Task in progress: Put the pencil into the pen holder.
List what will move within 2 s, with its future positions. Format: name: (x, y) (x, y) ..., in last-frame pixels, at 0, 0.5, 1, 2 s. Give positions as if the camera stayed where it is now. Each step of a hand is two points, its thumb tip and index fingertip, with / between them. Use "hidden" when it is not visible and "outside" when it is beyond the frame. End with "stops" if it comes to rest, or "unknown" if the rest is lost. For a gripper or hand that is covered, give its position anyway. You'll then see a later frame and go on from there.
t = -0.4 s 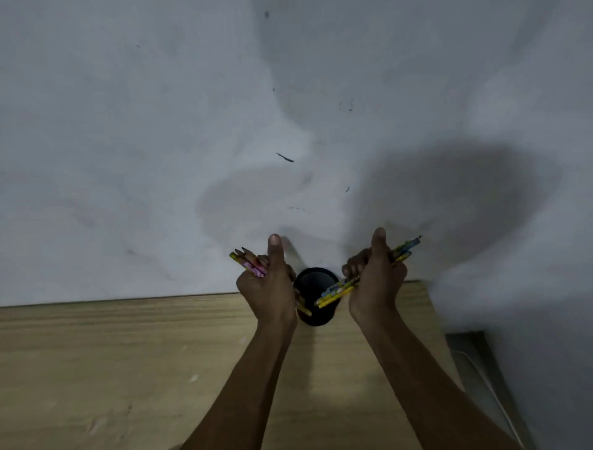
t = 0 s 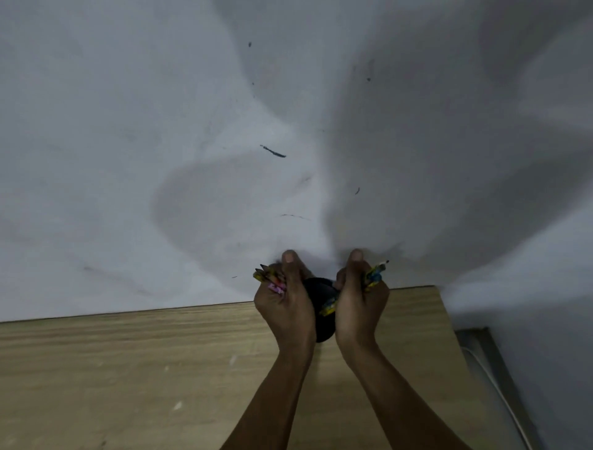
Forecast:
bunch of pink, orange and yellow pencils: (276, 282) (304, 294) (302, 292) (301, 301)
bunch of blue and yellow pencils: (359, 286) (351, 287) (344, 283) (338, 292)
left hand: (287, 255)/(307, 274) (318, 273)/(318, 290) (337, 288)/(319, 279) (354, 329)/(293, 278)
right hand: (358, 254)/(342, 287) (330, 268)/(334, 279) (307, 282)/(315, 279) (355, 261)/(330, 277)

